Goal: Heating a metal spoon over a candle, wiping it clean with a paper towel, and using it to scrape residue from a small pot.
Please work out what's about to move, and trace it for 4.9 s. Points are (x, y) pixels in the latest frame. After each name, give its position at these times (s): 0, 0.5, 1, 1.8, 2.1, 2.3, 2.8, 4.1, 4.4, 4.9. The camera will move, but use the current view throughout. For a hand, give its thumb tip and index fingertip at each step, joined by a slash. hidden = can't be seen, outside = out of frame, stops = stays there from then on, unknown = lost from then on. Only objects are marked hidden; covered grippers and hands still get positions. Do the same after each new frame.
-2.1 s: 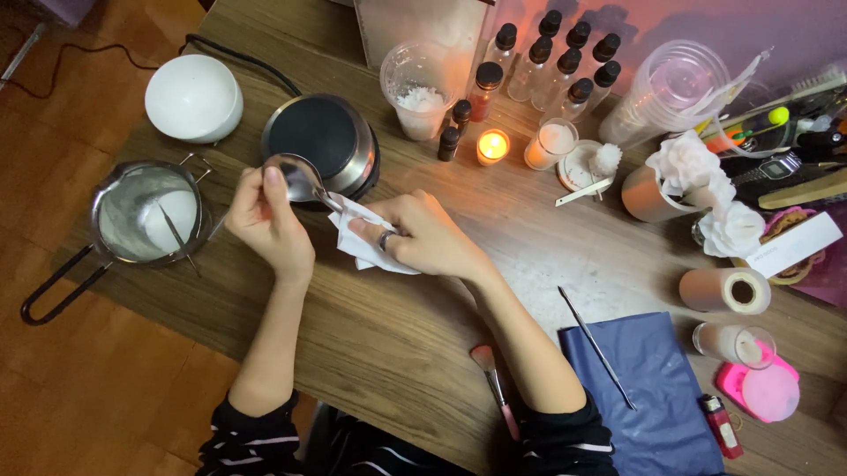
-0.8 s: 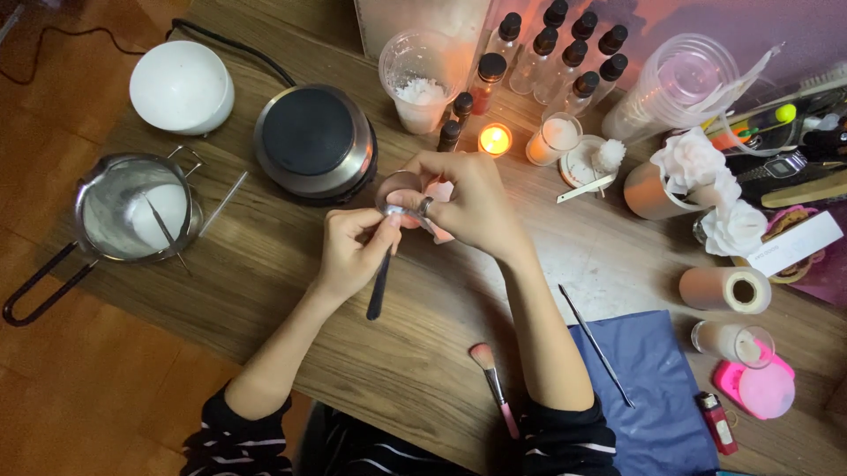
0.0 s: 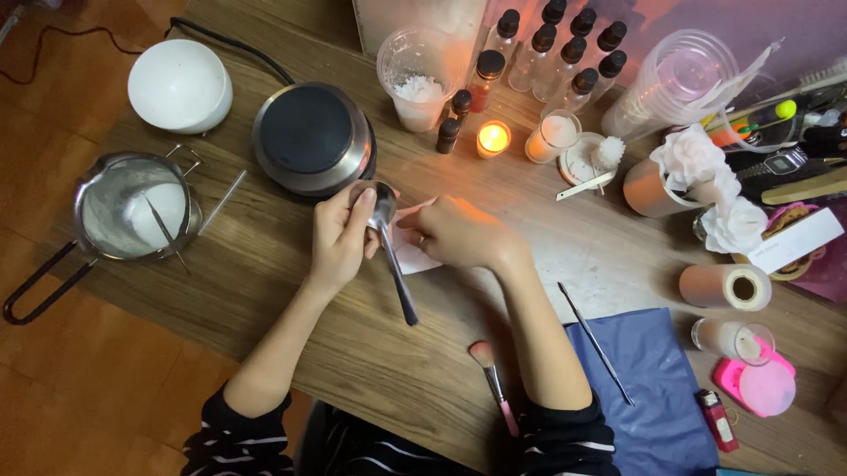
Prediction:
metal spoon: (390, 251) (396, 257) (401, 255) (391, 245) (391, 240) (392, 239) (437, 216) (455, 226) (437, 234) (417, 243)
left hand: (368, 189)/(391, 204) (377, 195)/(393, 219) (365, 200)/(399, 189) (345, 186)/(370, 179) (357, 176)/(374, 168) (357, 177)/(375, 173) (396, 195)/(404, 181) (410, 211)/(414, 196) (405, 208)/(414, 193) (401, 204)/(404, 209)
right hand: (409, 240)/(398, 240) (396, 202)/(409, 213) (397, 200)/(407, 214) (375, 248)/(405, 261) (382, 250)/(410, 268) (384, 249)/(412, 266) (455, 229)/(452, 233) (417, 209)/(430, 204) (421, 223)/(439, 216) (425, 211)/(444, 222)

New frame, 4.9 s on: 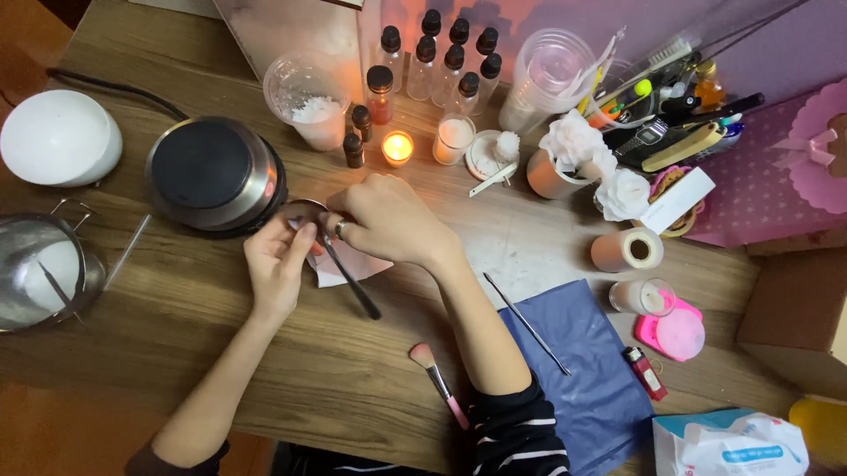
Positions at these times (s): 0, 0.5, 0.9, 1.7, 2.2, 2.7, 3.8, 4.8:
metal spoon: (333, 257) (323, 271) (338, 252) (639, 158) (673, 179) (650, 192) (676, 120) hidden
left hand: (312, 220)/(318, 225) (313, 227)/(323, 260) (343, 247)/(347, 261) (349, 254)/(364, 257) (351, 253)/(364, 255) (351, 253)/(363, 254) (352, 255)/(364, 254) (350, 252)/(319, 195)
right hand: (332, 224)/(354, 231) (316, 220)/(342, 224) (328, 200)/(328, 195) (719, 147)/(722, 145) (745, 212)/(772, 167) (700, 199)/(706, 196) (721, 129)/(741, 134) (559, 71)/(624, 22)

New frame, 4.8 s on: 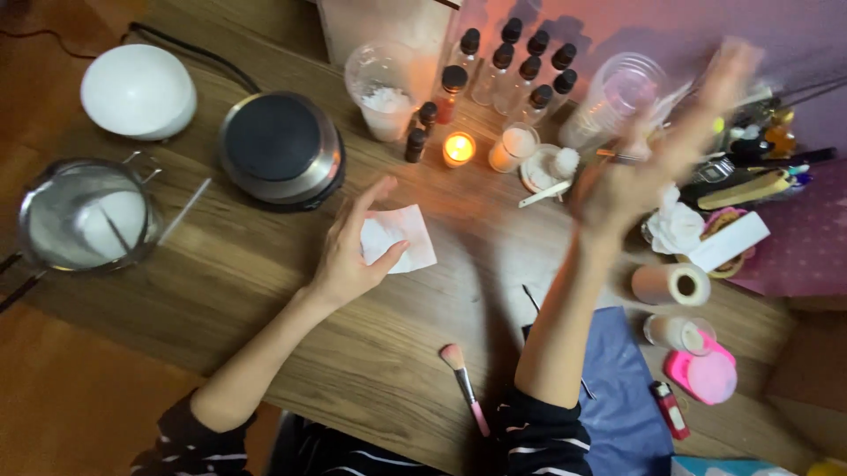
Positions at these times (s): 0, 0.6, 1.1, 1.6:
left hand: (405, 243)/(387, 182) (326, 176)/(294, 143) (192, 160)/(160, 136) (195, 165)/(187, 142)
right hand: (658, 93)/(738, 55) (452, 134)/(463, 180) (365, 194)/(342, 179) (359, 194)/(335, 156)

